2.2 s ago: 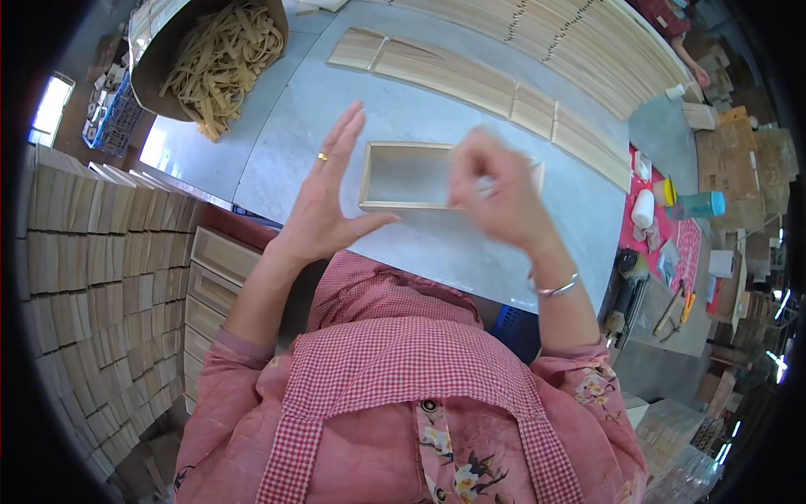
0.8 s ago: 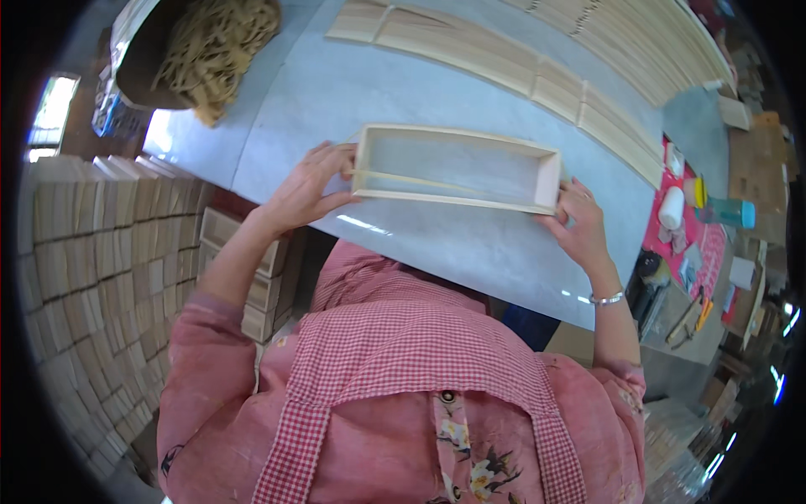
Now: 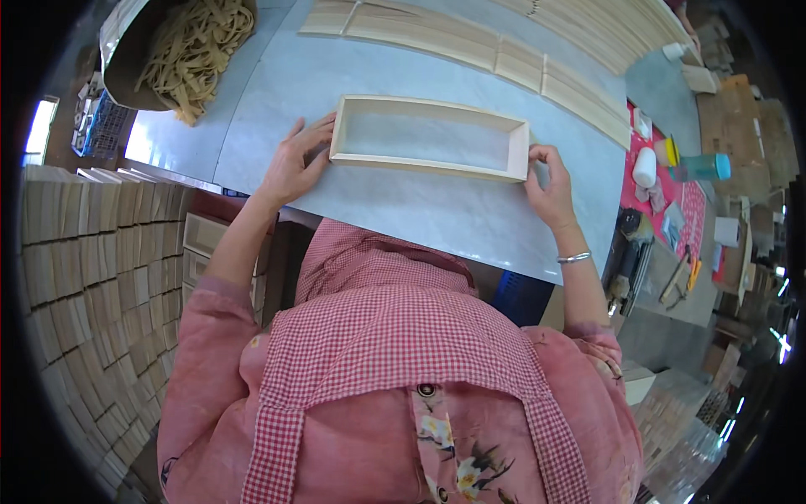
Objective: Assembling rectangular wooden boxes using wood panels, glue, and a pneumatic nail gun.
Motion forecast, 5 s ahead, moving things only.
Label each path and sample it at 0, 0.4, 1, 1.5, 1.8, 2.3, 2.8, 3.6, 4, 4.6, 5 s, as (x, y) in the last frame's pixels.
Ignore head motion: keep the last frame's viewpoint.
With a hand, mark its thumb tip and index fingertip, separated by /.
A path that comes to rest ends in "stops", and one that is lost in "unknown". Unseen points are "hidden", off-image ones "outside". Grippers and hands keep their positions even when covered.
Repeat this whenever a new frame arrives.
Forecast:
rectangular wooden box frame: (431, 137) (431, 135) (438, 136) (455, 163) (454, 160) (460, 161) (465, 161) (464, 162) (481, 163) (483, 162) (469, 158)
left hand: (329, 159)/(337, 146) (338, 158)/(336, 146) (337, 159)/(338, 152) (364, 116)/(366, 138) (374, 132)/(376, 108) (375, 138)/(376, 111) (368, 104)/(371, 112) (533, 214)/(521, 203) (526, 207)/(514, 203) (498, 230)/(513, 188) (430, 191)/(438, 163)
right hand: (526, 172)/(529, 163) (534, 180)/(532, 171) (531, 181)/(528, 169) (547, 176)/(550, 177) (546, 164)/(550, 162) (553, 162)/(552, 164) (548, 158)/(543, 166) (532, 182)/(528, 205) (529, 180)/(524, 193) (628, 165)/(643, 164) (638, 159)/(654, 170)

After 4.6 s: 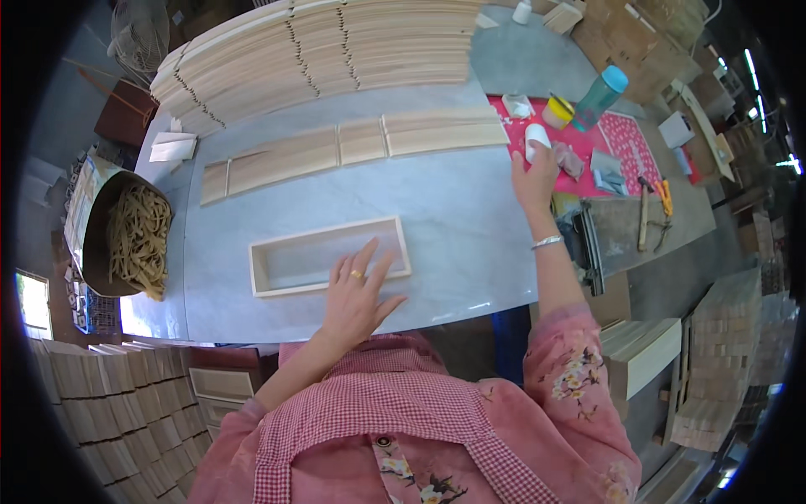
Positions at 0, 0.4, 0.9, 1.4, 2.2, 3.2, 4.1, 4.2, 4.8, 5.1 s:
rectangular wooden box frame: (327, 256) (336, 254) (339, 229) (325, 213) (331, 210) (335, 229) stops
white glue bottle with red nozzle: (536, 140) (551, 133) (595, 146) (589, 172) (519, 151) (325, 241) (305, 213) (304, 210) (357, 196) (398, 191)
left hand: (400, 293)/(389, 254) (332, 289)/(324, 264) (327, 249)/(320, 235) (304, 191)/(310, 197) (309, 185)/(309, 197) (374, 304)/(363, 273) (372, 305)/(362, 277) stops
right hand: (516, 154)/(529, 142) (536, 137)/(559, 135) (583, 149)/(596, 147) (597, 189)/(595, 176) (516, 169)/(523, 150) (320, 251)/(322, 211) (298, 225)/(306, 187) (297, 222)/(305, 185) (346, 205)/(361, 171) (386, 198)/(407, 168)

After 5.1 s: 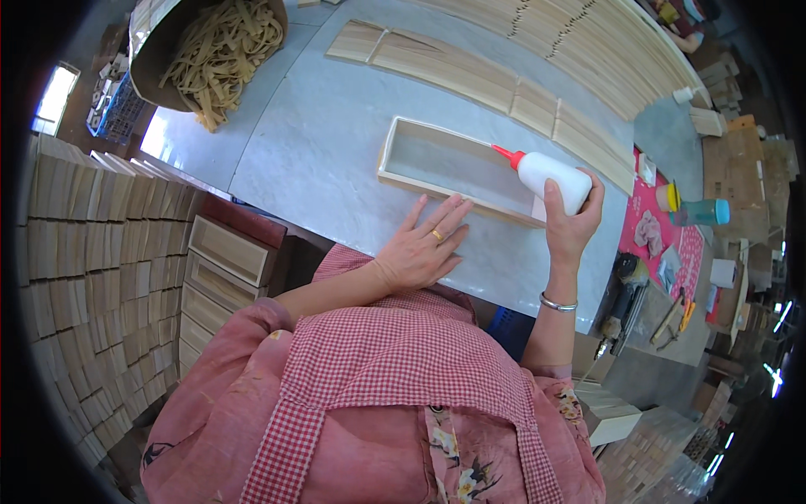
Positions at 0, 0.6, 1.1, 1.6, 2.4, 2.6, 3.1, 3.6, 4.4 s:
white glue bottle with red nozzle: (552, 180) (595, 210) (599, 232) (578, 253) (478, 210) (505, 224) (557, 252) (591, 271) (653, 205)
right hand: (548, 183)/(578, 171) (591, 212)/(618, 207) (594, 233)/(621, 227) (576, 257)/(600, 247) (476, 217)/(508, 197) (502, 228)/(535, 211) (555, 255)/(582, 245) (587, 271)/(610, 267) (641, 208)/(654, 220)

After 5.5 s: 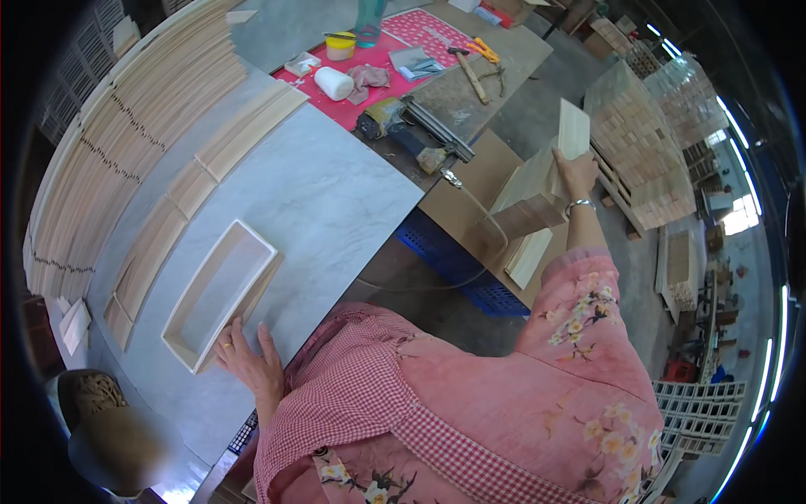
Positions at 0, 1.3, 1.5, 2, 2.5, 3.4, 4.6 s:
rectangular wooden box frame: (222, 296) (222, 296) (222, 296) (222, 296) (222, 296) (222, 296) (252, 319)
thin rectangular wooden panel: (573, 130) (217, 299) (198, 326) (218, 316) (219, 307) (225, 305) (227, 299)
left hand: (261, 329)/(240, 316) (188, 330)/(198, 317) (164, 363)/(180, 330) (192, 370)/(193, 348) (215, 383)/(198, 373) unknown
right hand: (554, 153)/(581, 157) (263, 262)/(258, 255) (252, 276)/(244, 266) (281, 269)/(228, 253) (283, 263)/(228, 240) (282, 264)/(231, 244) (301, 245)/(301, 244)

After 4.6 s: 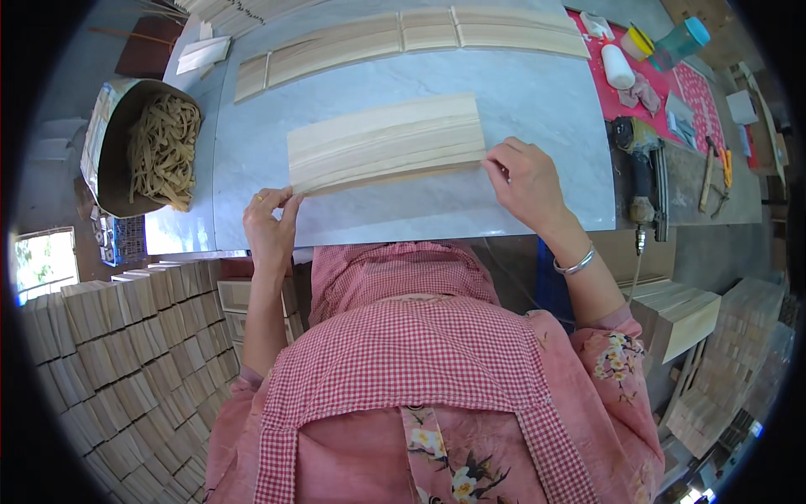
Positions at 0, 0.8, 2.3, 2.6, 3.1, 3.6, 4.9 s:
rectangular wooden box frame: (390, 178) (431, 169) (352, 181) (356, 182) (356, 181) (373, 178) (361, 183)
yellow pneumatic nail gun: (640, 161) (640, 161) (617, 150) (572, 154) (569, 148) (570, 155) (519, 152)
left hand: (296, 200)/(291, 192) (398, 179)/(382, 155) (464, 147)/(450, 123) (466, 146)/(453, 125) (467, 147)/(456, 122) (337, 186)/(330, 146) (352, 195)/(334, 165)
right hand: (495, 163)/(495, 163) (481, 123)/(482, 120) (601, 173)/(612, 182) (551, 187)/(566, 194) (542, 184)/(561, 193) (536, 192)/(552, 197) (478, 200)/(501, 195)

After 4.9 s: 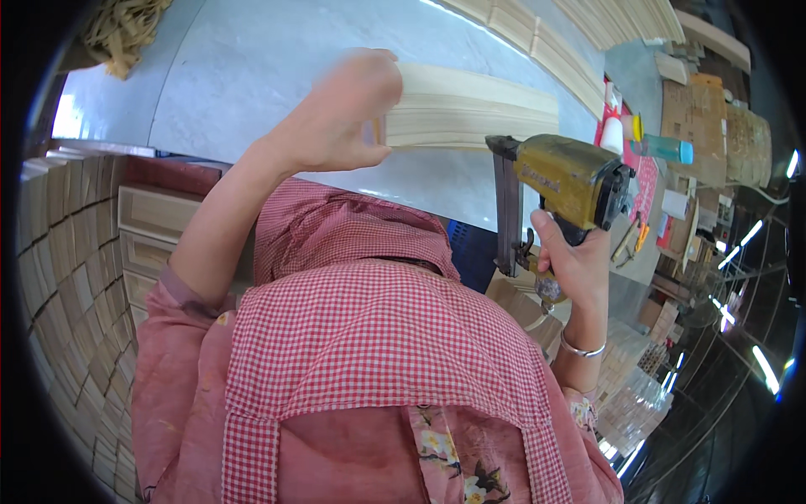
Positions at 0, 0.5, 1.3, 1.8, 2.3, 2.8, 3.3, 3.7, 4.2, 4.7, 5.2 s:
rectangular wooden box frame: (447, 146) (402, 136) (421, 135) (365, 101) (367, 99) (360, 101) (362, 107) (372, 112) (373, 113) (387, 129) (395, 126)
thin rectangular wooden panel: (469, 108) (466, 102) (419, 97) (383, 63) (396, 70) (390, 72) (387, 73) (396, 77) (396, 80) (402, 81) (387, 92)
yellow pneumatic nail gun: (564, 185) (497, 179) (505, 186) (546, 214) (519, 210) (500, 218) (506, 212) (538, 178) (539, 163) (560, 186) (579, 178)
left hand: (374, 136)/(385, 97) (377, 143)/(387, 98) (354, 171)/(339, 104) (335, 79)/(331, 58) (292, 10)/(289, 8) (283, 9)/(279, 9) (295, 6)/(287, 1) (301, 12)/(291, 10) (302, 19)/(291, 18) (338, 68)/outside (451, 114)/(446, 61)
right hand: (536, 213)/(543, 213) (476, 219)/(489, 206) (481, 229)/(490, 221) (526, 243)/(543, 233) (500, 243)/(511, 231) (479, 246)/(494, 231) (483, 241)/(497, 223) (520, 214)/(530, 199) (525, 203)/(538, 193) (538, 218)/(549, 210) (556, 205)/(561, 210)

